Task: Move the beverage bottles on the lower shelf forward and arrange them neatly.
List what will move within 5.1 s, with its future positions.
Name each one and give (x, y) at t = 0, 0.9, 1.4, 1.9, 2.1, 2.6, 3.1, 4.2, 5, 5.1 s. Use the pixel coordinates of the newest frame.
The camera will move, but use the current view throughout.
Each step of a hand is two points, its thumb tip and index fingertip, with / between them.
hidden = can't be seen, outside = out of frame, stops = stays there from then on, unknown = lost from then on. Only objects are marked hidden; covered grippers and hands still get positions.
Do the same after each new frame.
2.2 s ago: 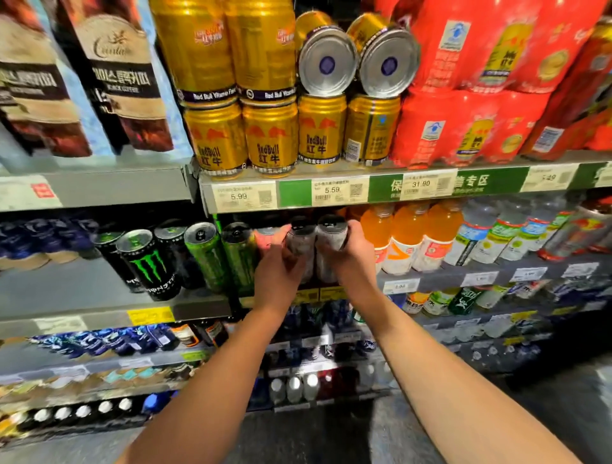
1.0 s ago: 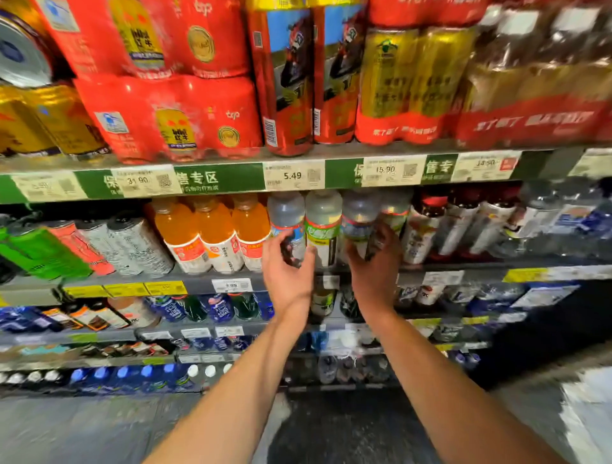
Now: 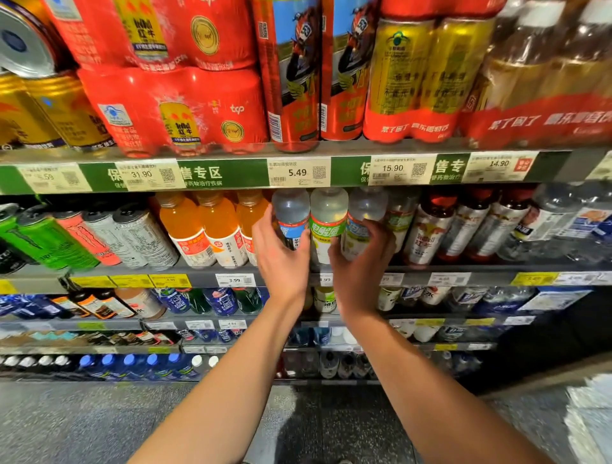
blue-label electrolyte bottle: (292, 220) (287, 238) (236, 256) (247, 260) (262, 262) (308, 258) (287, 258) (322, 253) (399, 220) (400, 219)
green-label electrolyte bottle: (328, 225) (327, 222) (321, 223) (292, 225) stops
blue-label electrolyte bottle: (363, 223) (367, 225) (367, 225) (367, 225) (367, 221) (362, 223) (340, 222) stops
green-label electrolyte bottle: (400, 220) (400, 220) (400, 220) (400, 220) (400, 220) (400, 220) (394, 220) (429, 253) (463, 283) (457, 284)
left hand: (305, 231)/(269, 208) (310, 248)/(264, 224) (248, 262)/(206, 232) (252, 272)/(214, 236) (270, 273)/(229, 243) (322, 269)/(280, 243) (300, 267)/(257, 244) (339, 270)/(299, 237) (423, 221)/(396, 214) (427, 226)/(391, 210)
right hand: (335, 238)/(363, 220) (325, 239)/(344, 218) (300, 237)/(341, 232) (281, 252)/(304, 232) (349, 240)/(356, 236) (356, 244)/(380, 236) (365, 236)/(380, 232) (384, 257)/(424, 245) (430, 295)/(474, 276) (425, 297)/(466, 280)

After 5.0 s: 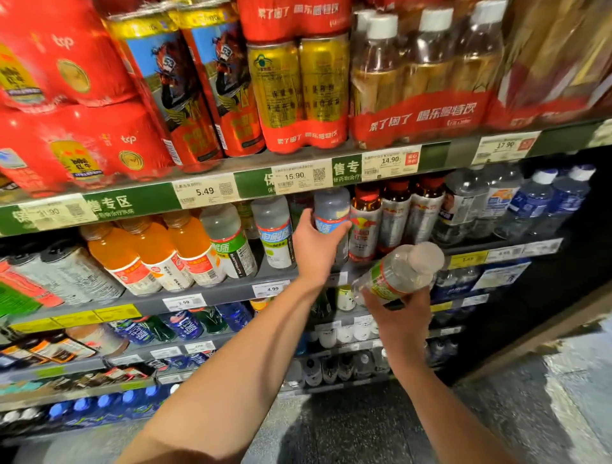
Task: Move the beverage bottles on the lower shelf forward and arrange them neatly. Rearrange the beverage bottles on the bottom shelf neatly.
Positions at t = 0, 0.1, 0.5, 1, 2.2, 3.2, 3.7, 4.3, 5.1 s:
blue-label electrolyte bottle: (332, 222) (332, 221) (334, 252) stops
blue-label electrolyte bottle: (275, 232) (275, 232) (274, 231) (299, 228) (303, 253) stops
green-label electrolyte bottle: (397, 274) (393, 275) (380, 280) (385, 278) (271, 233) (265, 239) stops
clear bottle with blue-pink label: hidden hidden hidden hidden hidden (387, 296) (377, 289) (364, 282) (366, 280)
peach vitamin water bottle: hidden hidden hidden hidden hidden (396, 282) (396, 282) (387, 276) (447, 300)
left hand: (348, 221)/(325, 217) (351, 224)/(322, 213) (296, 245)/(257, 235) (319, 245)/(287, 228) (232, 271)/(220, 254) (376, 329)/(367, 317) (390, 310)/(369, 297) (376, 295)/(349, 285) (382, 290)/(363, 287)
right hand: (362, 290)/(402, 265) (358, 292)/(396, 270) (349, 298)/(381, 277) (352, 298)/(385, 273) (243, 250)/(275, 236) (419, 323)/(426, 320) (403, 300)/(410, 286) (378, 286)/(400, 273) (423, 308)/(440, 302)

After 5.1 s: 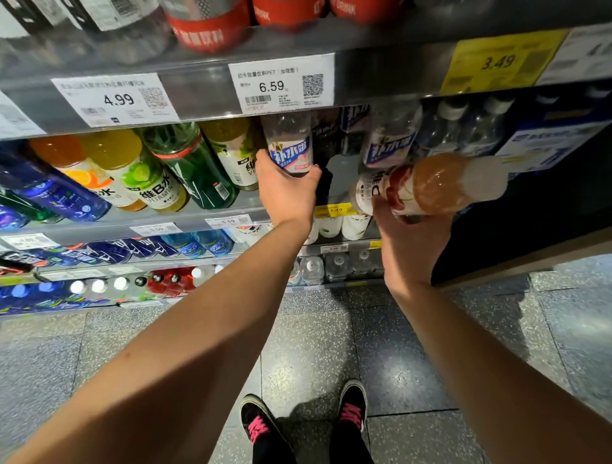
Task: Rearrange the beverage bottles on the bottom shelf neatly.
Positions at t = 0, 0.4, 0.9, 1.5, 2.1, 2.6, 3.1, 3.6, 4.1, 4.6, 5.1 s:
clear bottle with blue-pink label: (289, 145) (340, 148) (351, 154) stops
peach vitamin water bottle: (426, 186) (439, 169) (349, 177) (288, 155) (284, 151) (274, 152) stops
green bottle with white cap: (191, 166) (191, 166) (191, 166) (191, 166) (176, 165) (129, 190) (4, 246) outside (13, 238) outside outside
lime vitamin water bottle: (142, 172) (142, 172) (142, 172) (142, 172) (142, 172) (142, 172) (142, 172) (132, 169) (177, 160) (154, 167) (154, 167)
orange vitamin water bottle: (91, 173) (91, 173) (91, 173) (91, 173) (91, 173) (91, 173) (91, 173) (91, 173) (91, 173) (97, 169) (127, 168)
left hand: (318, 167)/(284, 160) (372, 175)/(331, 154) (276, 182)/(264, 167) (219, 184)/(191, 187) (211, 175)/(173, 170) (178, 192)/(147, 199) (66, 246)/(35, 248) (41, 250)/(19, 251) (69, 251)/(50, 245) (37, 255)/(22, 250) outside
right hand: (376, 198)/(414, 191) (392, 188)/(432, 174) (310, 197)/(354, 185) (269, 176)/(297, 154) (264, 171)/(291, 149) (251, 184)/(279, 162) (131, 224)/(145, 205) (101, 189)/(148, 168) (158, 174)/(208, 150) (89, 191)/(129, 162) (117, 187)/(165, 169)

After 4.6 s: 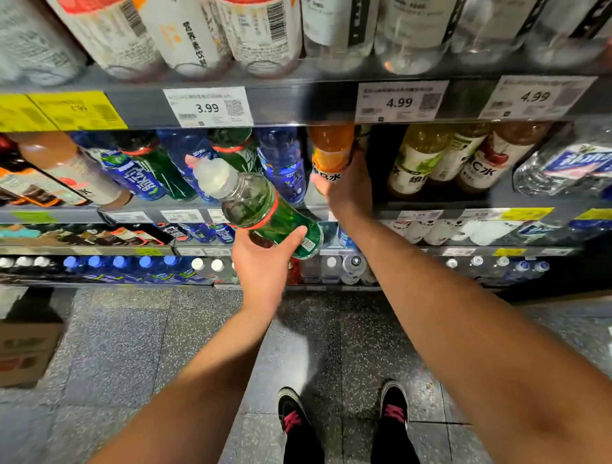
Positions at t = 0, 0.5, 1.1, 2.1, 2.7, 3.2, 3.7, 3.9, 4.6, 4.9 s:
green bottle with white cap: (261, 209) (228, 215) (142, 226) (231, 189) (313, 157) (328, 162) stops
orange vitamin water bottle: (331, 156) (370, 157) stops
blue Mizone bottle: (283, 165) (283, 165) (285, 161) (346, 188) (381, 213) (354, 224) (351, 230) (342, 225) (276, 213) (279, 214)
green bottle with white cap: (235, 149) (235, 149) (235, 149) (235, 149) (235, 149) (243, 164) (281, 160) (293, 159) (310, 159) (310, 159)
blue Mizone bottle with peach picture: (191, 158) (191, 158) (191, 158) (191, 158) (191, 158) (191, 158) (191, 158) (191, 158) (183, 155) (177, 152)
left hand: (301, 228)/(277, 223) (271, 230)/(246, 227) (193, 238)/(168, 234) (276, 206)/(252, 190) (330, 180)/(300, 157) (267, 182)/(224, 173) (296, 180)/(271, 165) (303, 183)/(275, 162) (227, 157)/(209, 159) (199, 177)/(171, 165)
right hand: (314, 176)/(347, 152) (346, 174)/(386, 161) (262, 183)/(304, 162) (305, 199)/(336, 185) (342, 231)/(378, 212) (322, 240)/(353, 223) (313, 248)/(344, 231) (308, 240)/(335, 219) (241, 233)/(269, 212) (242, 234)/(272, 214)

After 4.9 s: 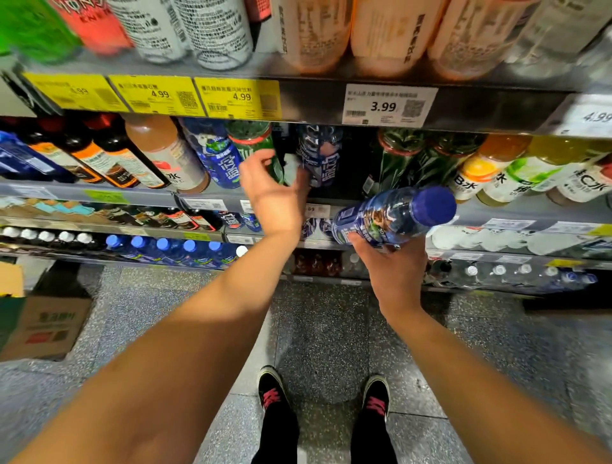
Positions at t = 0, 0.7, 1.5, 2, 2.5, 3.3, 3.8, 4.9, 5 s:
blue Mizone bottle: (394, 217) (405, 229) (430, 236) (429, 241) (430, 243) (400, 238) (330, 183) (288, 162) (288, 162)
blue Mizone bottle with peach picture: (321, 155) (321, 155) (321, 155) (321, 155) (321, 155) (303, 150) (251, 151) (249, 160) (249, 160)
green bottle with white cap: (254, 146) (246, 154) (314, 182) (335, 171) (357, 152) (359, 159) hidden (361, 155) (355, 153)
left hand: (298, 170)/(270, 156) (278, 167)/(245, 168) (359, 185)/(320, 182) (370, 186)/(335, 176) (371, 176)/(337, 139) (321, 172)/(299, 157) (273, 182)/(254, 161) (377, 178)/(337, 157) (373, 168)/(344, 150)
right hand: (352, 235)/(380, 215) (363, 245)/(392, 226) (388, 250)/(406, 239) (385, 260)/(403, 246) (388, 262)/(403, 248) (362, 259)/(387, 238) (297, 200)/(325, 187) (380, 220)/(383, 205) (399, 218)/(404, 206)

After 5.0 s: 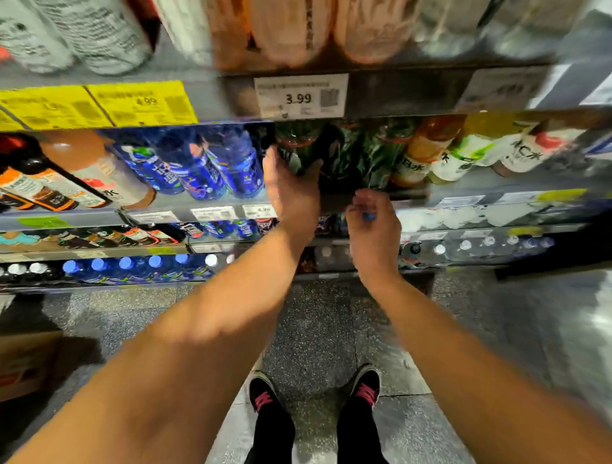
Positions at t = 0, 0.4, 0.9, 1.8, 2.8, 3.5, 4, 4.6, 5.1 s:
peach vitamin water bottle: (537, 147) (537, 147) (537, 147) (537, 147) (537, 147) (542, 128) (535, 129) (509, 135) (511, 136)
green bottle with white cap: (384, 153) (384, 153) (383, 153) (368, 149) stops
lime vitamin water bottle: (467, 150) (467, 150) (467, 150) (473, 145) (456, 144) (469, 142) stops
orange vitamin water bottle: (425, 151) (425, 151) (425, 151) (425, 147) (405, 145) (420, 150) stops
green bottle with white cap: (342, 151) (342, 151) (332, 149) (325, 153) stops
green bottle with white cap: (298, 148) (282, 155) stops
yellow-green vitamin water bottle: (503, 143) (503, 143) (503, 143) (503, 143) (503, 143) (503, 143) (504, 124) (489, 139) (490, 140)
left hand: (320, 161)/(289, 146) (326, 170)/(303, 173) (345, 163)/(320, 151) (411, 194)/(400, 183) (428, 164)/(393, 144) (508, 174)/(492, 156) (507, 156)/(488, 141) (505, 164)/(463, 153) (495, 171)/(468, 162)
right hand: (351, 209)/(355, 196) (374, 179)/(402, 161) (377, 169)/(405, 150) (446, 170)/(465, 164) (433, 167)/(456, 151) (514, 159)/(552, 138) (513, 167)/(537, 148) (497, 170)/(518, 150) (491, 175)/(511, 157)

